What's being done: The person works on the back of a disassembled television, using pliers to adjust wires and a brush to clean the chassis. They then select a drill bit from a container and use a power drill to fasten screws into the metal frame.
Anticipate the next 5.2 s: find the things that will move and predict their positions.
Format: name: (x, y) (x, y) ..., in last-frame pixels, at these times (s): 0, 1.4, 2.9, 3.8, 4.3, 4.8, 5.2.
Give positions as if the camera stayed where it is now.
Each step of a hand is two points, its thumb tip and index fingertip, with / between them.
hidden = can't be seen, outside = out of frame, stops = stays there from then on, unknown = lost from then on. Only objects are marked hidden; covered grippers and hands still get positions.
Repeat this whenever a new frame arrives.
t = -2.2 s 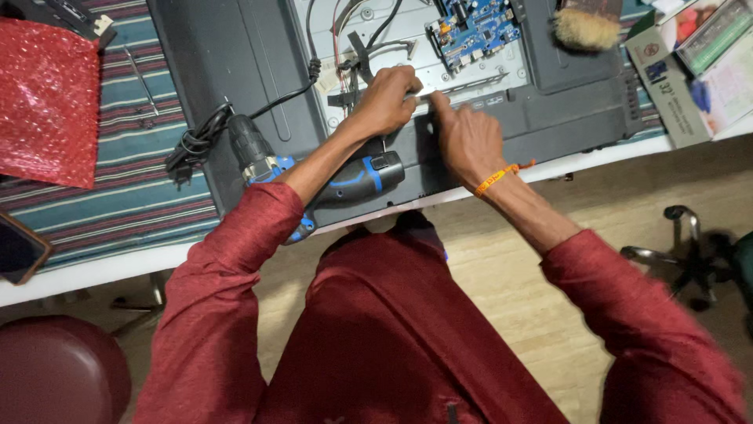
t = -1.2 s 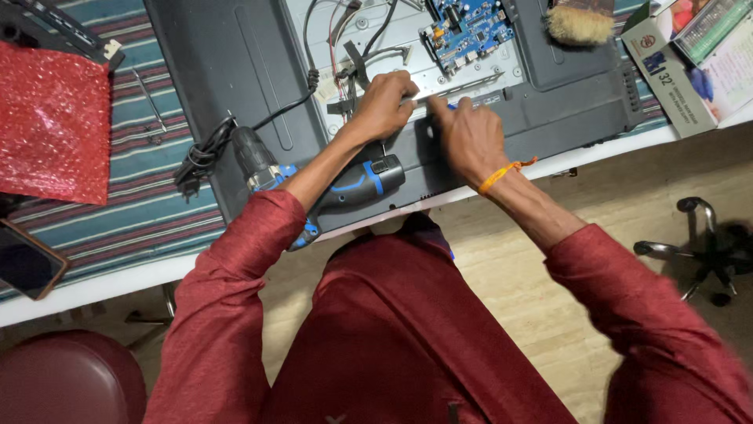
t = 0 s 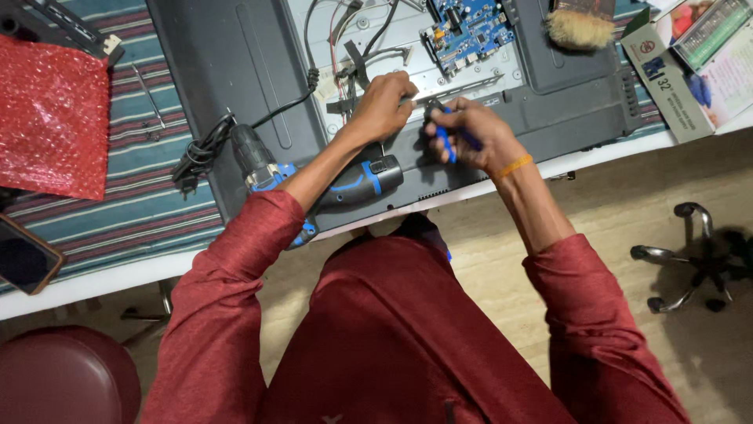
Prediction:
blue-handled cutting pliers: (447, 130) (452, 127) (565, 114) stops
red-handled paintbrush: (582, 19) (582, 19) (577, 9) (552, 28) outside outside outside
blue circuit board: (467, 33) (467, 33) (467, 33) (467, 33) (442, 9) (435, 23) (435, 23)
left hand: (411, 104)/(412, 96) (408, 103)/(411, 93) (414, 106)/(413, 93) (381, 75)/(383, 57) (374, 48)/(375, 35) (395, 51)/(391, 42) (401, 55)/(399, 53)
right hand: (433, 126)/(443, 114) (436, 132)/(444, 124) (570, 7)/(577, 12) (492, 69)/(496, 41) (489, 57)/(521, 36) outside (656, 10)/outside

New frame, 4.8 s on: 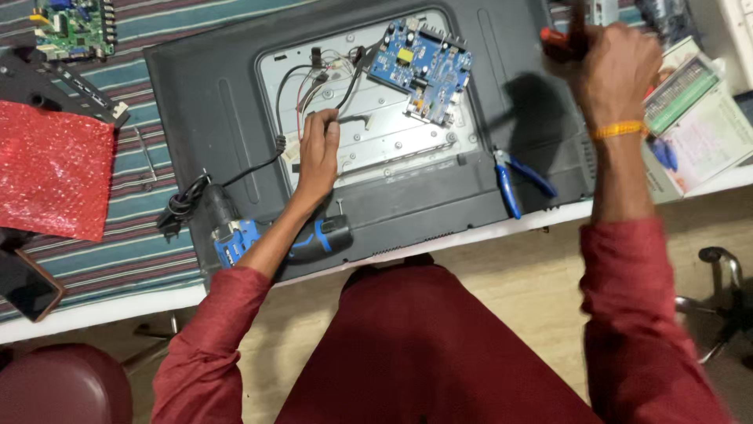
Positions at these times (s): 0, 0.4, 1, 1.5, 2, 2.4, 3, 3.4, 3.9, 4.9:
red-handled paintbrush: (567, 42) (636, 35) (547, 79) (563, 74) stops
left hand: (333, 124)/(336, 113) (338, 129)/(342, 123) (394, 164)/(387, 152) (390, 164)/(381, 157) (388, 165)/(389, 155) (392, 156)/(389, 151) (377, 163)/(369, 155) (376, 230)/(356, 213) (372, 222)/(347, 206) (376, 204)/(356, 196)
right hand: (547, 62)/(569, 53) (624, 62)/(651, 50) (557, 86)/(570, 75) (563, 116)/(574, 106) (530, 144)/(540, 134) (508, 171)/(535, 151) (512, 175)/(538, 154) (509, 175)/(533, 145) (509, 171)/(525, 146) (493, 11)/(497, 2)

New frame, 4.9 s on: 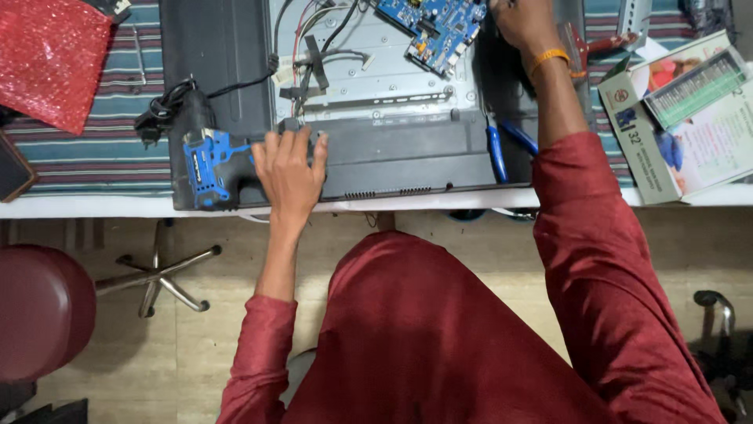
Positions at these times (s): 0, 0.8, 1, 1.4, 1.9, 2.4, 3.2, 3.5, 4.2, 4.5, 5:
perforated metal port plate: (634, 21) (634, 21) (634, 21) outside outside (410, 148) (419, 174) (421, 173) (561, 72) outside outside
left hand: (326, 139)/(309, 128) (324, 129)/(309, 120) (323, 128)/(308, 119) (320, 120)/(310, 112) (371, 128)/(366, 111) (362, 145)/(363, 139) (355, 148)/(355, 141) (357, 152)/(357, 142) (383, 140)/(380, 127) (354, 75)/(350, 64) (348, 79)/(345, 69)
right hand: (494, 2)/outside outside (649, 12)/outside outside/(672, 3) (630, 25)/(646, 12) (404, 166)/(404, 167) (462, 162)/(478, 140) (462, 157)/(479, 135) (599, 101)/(606, 95) (680, 32)/(675, 17) (578, 61)/(609, 25)

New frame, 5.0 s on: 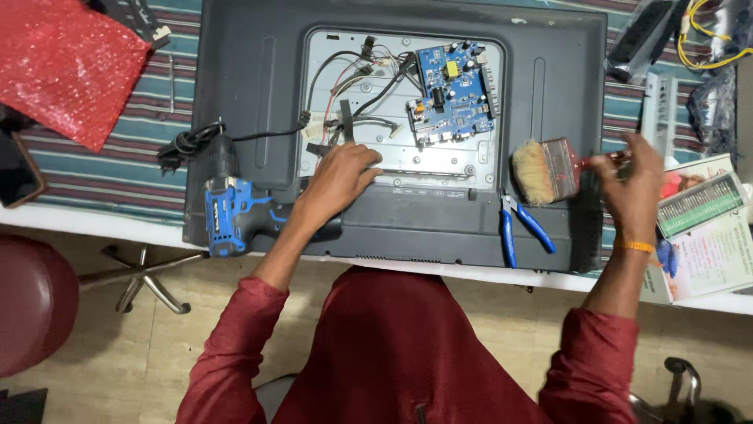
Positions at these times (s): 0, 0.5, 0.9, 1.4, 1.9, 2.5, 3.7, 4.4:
blue-handled cutting pliers: (519, 226) (519, 226) (519, 226) (519, 226) (519, 226) (489, 234) (525, 397) (510, 400)
red-handled paintbrush: (559, 168) (558, 171) (554, 166) (560, 172) (560, 151) (570, 156) stops
left hand: (379, 172)/(376, 161) (386, 176)/(393, 165) (387, 177)/(389, 165) (387, 178)/(388, 165) (392, 179)/(391, 166) (440, 210)/(436, 190) (499, 354)/(468, 366) (503, 376)/(490, 383)
right hand: (599, 164)/(634, 138) (583, 178)/(615, 164) (560, 163)/(580, 149) (551, 192)/(600, 189) (570, 183)/(590, 167) (478, 248)/(497, 214) outside/(548, 406) outside/(534, 415)

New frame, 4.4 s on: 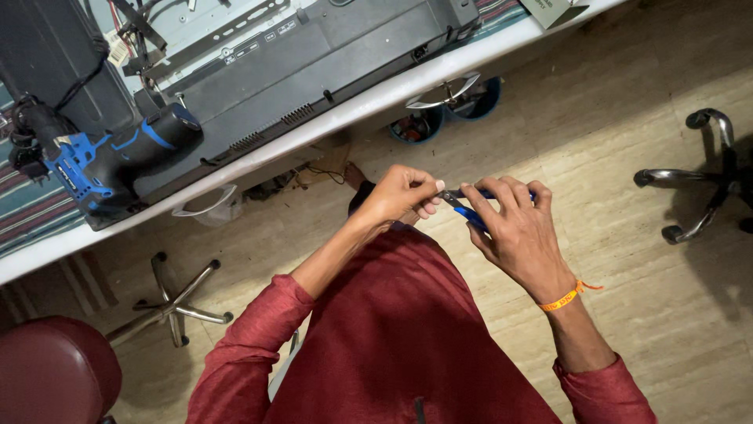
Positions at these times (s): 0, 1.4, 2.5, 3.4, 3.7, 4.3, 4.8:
blue-handled cutting pliers: (471, 206) (513, 195) (495, 166) (350, 18) stops
left hand: (443, 183)/(440, 199) (456, 147)/(450, 179) (432, 161)/(452, 157) (210, 43)/(215, 46) (251, 8)/(249, 11) outside/(238, 20) outside/(238, 32)
right hand: (472, 227)/(465, 187) (504, 213)/(513, 180) (510, 155)/(497, 142) (348, 23)/outside outside outside outside

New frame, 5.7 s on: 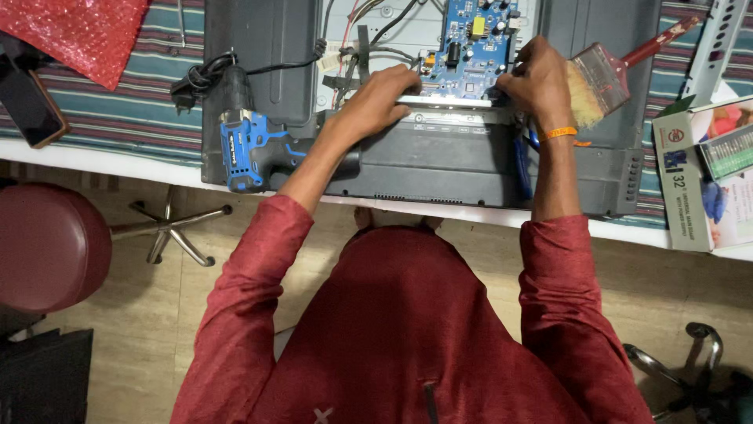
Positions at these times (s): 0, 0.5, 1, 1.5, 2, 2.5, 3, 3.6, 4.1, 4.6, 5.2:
blue-handled cutting pliers: (525, 158) (525, 158) (525, 158) (525, 158) (525, 158) (525, 158) (429, 170) (393, 148) (396, 143) (400, 144) (410, 140)
blue circuit board: (473, 49) (473, 51) (472, 49) (475, 43) (489, 45) (501, 55) stops
left hand: (411, 111)/(414, 89) (408, 108)/(422, 87) (413, 113)/(422, 90) (412, 113)/(416, 90) (432, 47)/(431, 56) (410, 53)/(407, 52) (387, 123)/(387, 114) (384, 118)/(382, 109) (384, 122)/(393, 109) stops
right hand: (501, 78)/(524, 61) (500, 77)/(525, 55) (431, 116)/(425, 93) (432, 113)/(438, 84) (521, 66)/(539, 56) (505, 183)/(559, 143) (427, 194)/(450, 166) (384, 165)/(411, 140) (390, 139)/(405, 133) (400, 162)/(410, 133) (403, 161)/(410, 142)

